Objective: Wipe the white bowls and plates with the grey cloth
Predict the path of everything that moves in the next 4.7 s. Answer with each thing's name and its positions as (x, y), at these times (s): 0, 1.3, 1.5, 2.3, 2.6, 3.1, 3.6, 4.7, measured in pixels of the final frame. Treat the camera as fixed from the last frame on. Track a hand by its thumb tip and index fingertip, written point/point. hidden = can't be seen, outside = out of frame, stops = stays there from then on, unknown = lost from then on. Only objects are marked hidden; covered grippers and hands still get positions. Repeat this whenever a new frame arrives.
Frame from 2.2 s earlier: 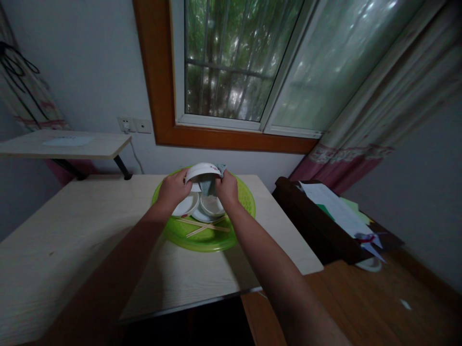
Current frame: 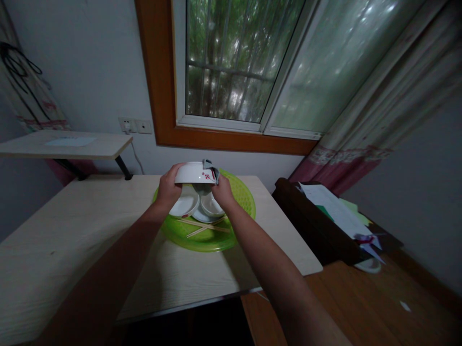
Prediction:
grey cloth: (207, 181) (206, 186) (211, 175) (204, 186) (204, 189) (205, 187) (207, 184) (202, 196)
white bowl with red pattern: (195, 174) (197, 174) (197, 174) (199, 174) (199, 173) (196, 172) (194, 169) (187, 186)
left hand: (181, 179)/(186, 166) (181, 179)/(187, 167) (181, 179)/(187, 168) (183, 179)/(188, 169) (182, 179)/(187, 169) (181, 175)/(185, 167) (182, 173)/(185, 169) (161, 166)/(172, 166)
right hand: (209, 181)/(204, 175) (208, 180)/(206, 174) (210, 180)/(207, 171) (211, 178)/(211, 178) (210, 178)/(212, 180) (208, 177)/(212, 180) (211, 174)/(213, 178) (202, 183)/(207, 192)

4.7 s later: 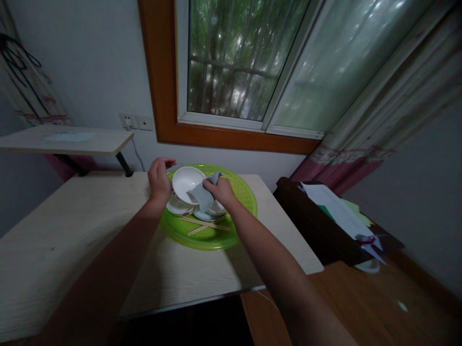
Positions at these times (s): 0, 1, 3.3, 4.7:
grey cloth: (204, 194) (201, 203) (221, 181) (218, 184)
white bowl with red pattern: (188, 184) (182, 197) (184, 205) (184, 205)
white bowl: (215, 208) (215, 208) (216, 180) (201, 173)
left hand: (162, 163)/(174, 163) (162, 166)/(169, 166) (196, 178)/(196, 180) (184, 166)/(181, 163)
right hand: (204, 181)/(208, 189) (199, 190)/(205, 195) (224, 182)/(224, 183) (227, 184)/(222, 181)

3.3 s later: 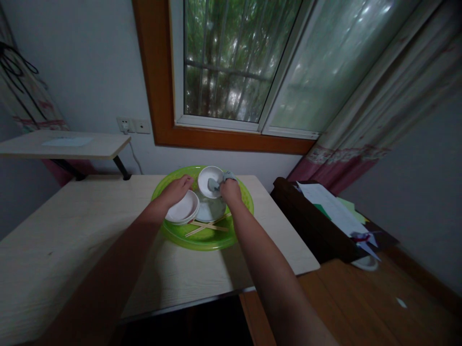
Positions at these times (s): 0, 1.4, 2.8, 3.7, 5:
grey cloth: (218, 183) (215, 186) (199, 179) (189, 179) (188, 178)
white bowl: (211, 182) (193, 176) stops
left hand: (193, 180)/(193, 182) (181, 169)/(178, 166) (184, 170)/(179, 164) (181, 169)/(183, 166) (182, 170)/(183, 164)
right hand: (221, 184)/(221, 184) (224, 185)/(219, 183) (198, 187)/(193, 183) (183, 202)/(181, 183) (183, 204)/(181, 180)

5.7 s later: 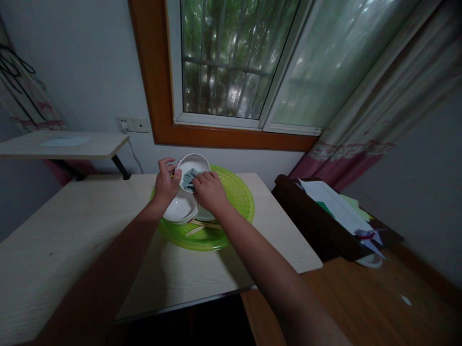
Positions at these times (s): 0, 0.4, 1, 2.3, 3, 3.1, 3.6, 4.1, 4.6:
left hand: (180, 171)/(174, 161) (180, 170)/(178, 162) (183, 171)/(180, 161) (185, 172)/(186, 161) (183, 171)/(183, 162) (183, 171)/(183, 163) (183, 171)/(184, 163) (183, 170)/(183, 162) (181, 169)/(180, 162)
right hand: (195, 188)/(194, 185) (189, 200)/(181, 182) (195, 189)/(194, 174) (186, 193)/(191, 170) (185, 195)/(191, 192) (185, 195)/(189, 192) (187, 196)/(183, 181) (190, 192)/(191, 170) (193, 190)/(188, 184)

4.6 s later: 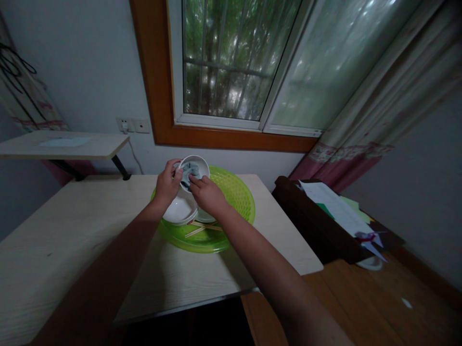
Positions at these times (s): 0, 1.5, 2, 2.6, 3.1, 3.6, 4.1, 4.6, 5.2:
right hand: (193, 191)/(188, 184) (190, 194)/(191, 189) (185, 198)/(185, 180) (186, 190)/(199, 170) (187, 195)/(187, 187) (180, 202)/(181, 179) (184, 189)/(195, 169) (192, 183)/(197, 189) (202, 176)/(198, 177)

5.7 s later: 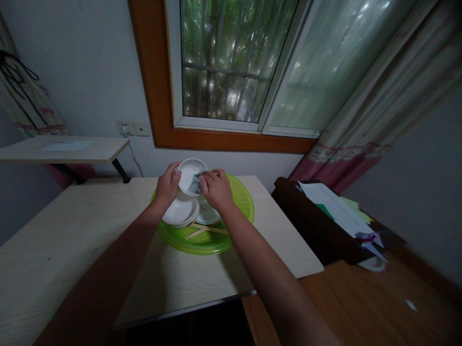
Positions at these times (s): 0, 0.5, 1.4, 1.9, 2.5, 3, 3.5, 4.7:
grey cloth: (196, 183) (188, 185) (191, 183) (200, 174) (198, 170) (193, 178) (192, 181) (194, 183)
left hand: (179, 171)/(182, 165) (174, 168)/(176, 162) (184, 174)/(186, 166) (189, 177)/(190, 166) (187, 174)/(188, 164) (187, 176)/(189, 166) (187, 176)/(190, 167) (178, 170)/(181, 165)
right hand: (201, 179)/(199, 178) (188, 194)/(190, 189) (193, 188)/(190, 190) (205, 174)/(201, 174) (199, 178)/(196, 167) (198, 182)/(191, 171) (196, 183)/(187, 186) (203, 183)/(202, 178)

